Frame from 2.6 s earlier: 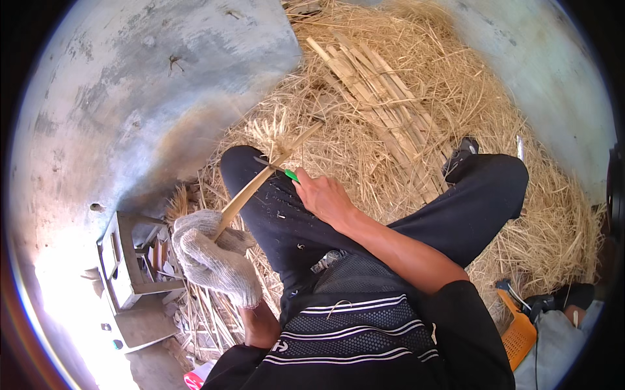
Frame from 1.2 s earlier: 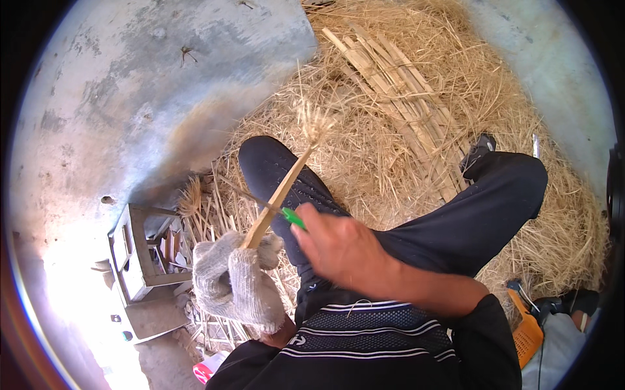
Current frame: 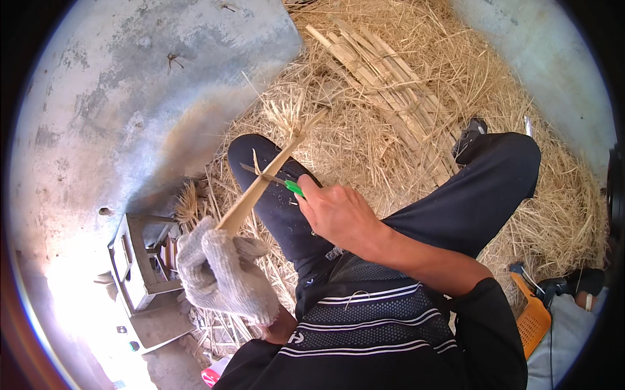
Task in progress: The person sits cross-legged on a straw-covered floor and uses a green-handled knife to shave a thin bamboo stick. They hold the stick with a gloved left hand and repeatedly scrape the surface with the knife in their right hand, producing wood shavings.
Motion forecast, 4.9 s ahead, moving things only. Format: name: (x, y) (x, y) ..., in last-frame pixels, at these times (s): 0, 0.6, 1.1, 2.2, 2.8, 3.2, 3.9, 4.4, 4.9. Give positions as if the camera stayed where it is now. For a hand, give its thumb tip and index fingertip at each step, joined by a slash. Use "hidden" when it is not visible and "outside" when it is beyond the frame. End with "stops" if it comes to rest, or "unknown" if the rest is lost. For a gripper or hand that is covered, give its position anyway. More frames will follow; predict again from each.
green-handled knife: (288, 184) (276, 197) (300, 162) (295, 172) (267, 200) (292, 184) (294, 188) (284, 192) (291, 189)
left hand: (217, 236)/(215, 234) (222, 233)/(220, 231) (209, 228)/(206, 226) (216, 240)/(213, 238) (221, 246)/(217, 235) (225, 246)/(215, 233) (221, 247)/(212, 230) (221, 242)/(213, 226) (225, 244)/(214, 229)
right hand: (299, 201)/(311, 196) (290, 213)/(299, 201) (303, 176)/(316, 173) (303, 183)/(313, 178) (278, 214)/(294, 207) (297, 204)/(310, 200) (298, 209)/(310, 204) (296, 196)/(310, 194) (293, 208)/(306, 204)

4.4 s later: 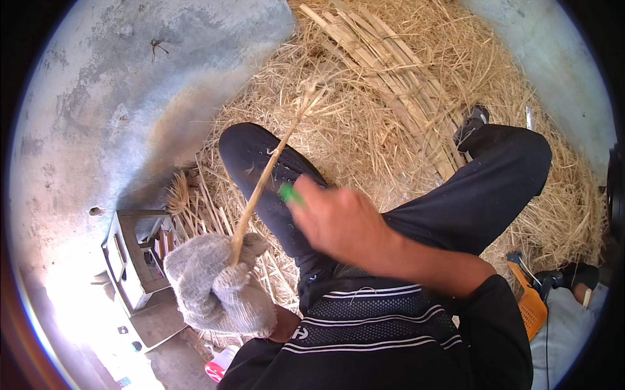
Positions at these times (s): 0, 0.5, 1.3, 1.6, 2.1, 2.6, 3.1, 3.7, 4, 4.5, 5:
thin bamboo stick with frayed tip: (264, 180) (258, 182) (252, 180) (258, 179) (250, 188) (258, 180) (261, 177) (256, 174) (259, 174) (253, 182) (250, 181)
green-handled knife: (284, 190) (293, 189) (274, 180) (312, 149) (283, 191) (315, 149) (301, 154) (304, 153) (312, 146) (301, 151) (283, 169)
left hand: (221, 268)/(209, 245) (226, 268)/(210, 246) (209, 260)/(204, 247) (217, 260)/(213, 247) (217, 262)/(216, 247) (209, 270)/(206, 238) (212, 266)/(208, 244) (198, 265)/(210, 246) (201, 260)/(205, 239) (202, 271)/(208, 245) (193, 270)/(205, 253)
right hand: (298, 195)/(312, 191) (295, 209)/(310, 204) (289, 188)/(299, 182) (313, 161)/(322, 158) (296, 202)/(305, 193) (314, 159)/(324, 156) (305, 169)/(315, 165) (302, 168)/(312, 166) (311, 159)/(322, 157) (302, 161)/(312, 158) (296, 171)/(307, 165)

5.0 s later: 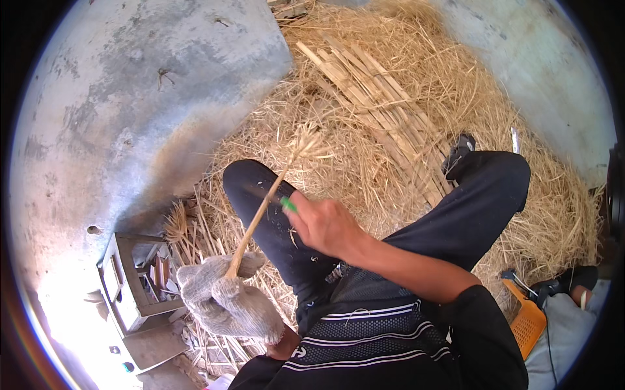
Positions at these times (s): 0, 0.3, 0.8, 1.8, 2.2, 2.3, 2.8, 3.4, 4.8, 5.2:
thin bamboo stick with frayed tip: (262, 210) (259, 214) (269, 211) (279, 208) (273, 213) (277, 210) (284, 202) (262, 217) (253, 221) (259, 222)
green-handled knife: (284, 202) (289, 188) (312, 183) (312, 169) (285, 228) (288, 229) (321, 187) (317, 196) (264, 245) (312, 182)
left hand: (212, 283)/(219, 271) (217, 285)/(220, 271) (226, 278)/(221, 263) (230, 291)/(225, 257) (233, 297)/(226, 267) (234, 298)/(226, 266) (243, 302)/(236, 272) (230, 276)/(225, 279) (203, 275)/(210, 281) (212, 274)/(217, 278)
right hand: (297, 203)/(306, 199) (298, 192)/(310, 189) (311, 195)/(315, 188) (318, 181)/(322, 176) (291, 236)/(301, 229) (296, 230)/(306, 226) (315, 200)/(321, 196) (318, 208)/(324, 200) (283, 243)/(291, 234) (310, 198)/(318, 189)

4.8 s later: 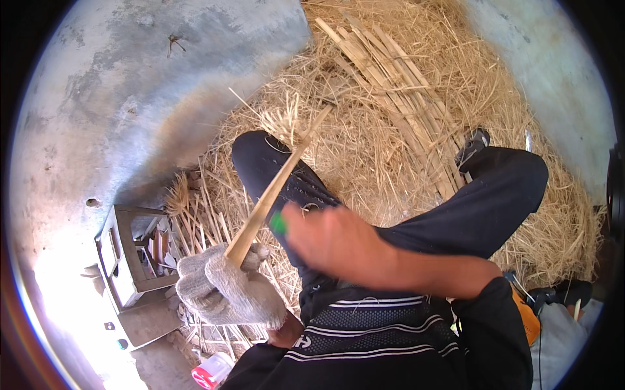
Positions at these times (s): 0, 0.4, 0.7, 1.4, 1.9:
thin bamboo stick with frayed tip: (270, 195) (279, 196) (274, 190) (273, 193) (288, 187)
green-handled knife: (276, 222) (330, 158) (281, 207) (288, 182) (314, 151)
right hand: (297, 221)/(307, 211) (327, 175)/(336, 166) (294, 211)/(306, 198) (304, 179)/(310, 171) (329, 155)/(333, 153)

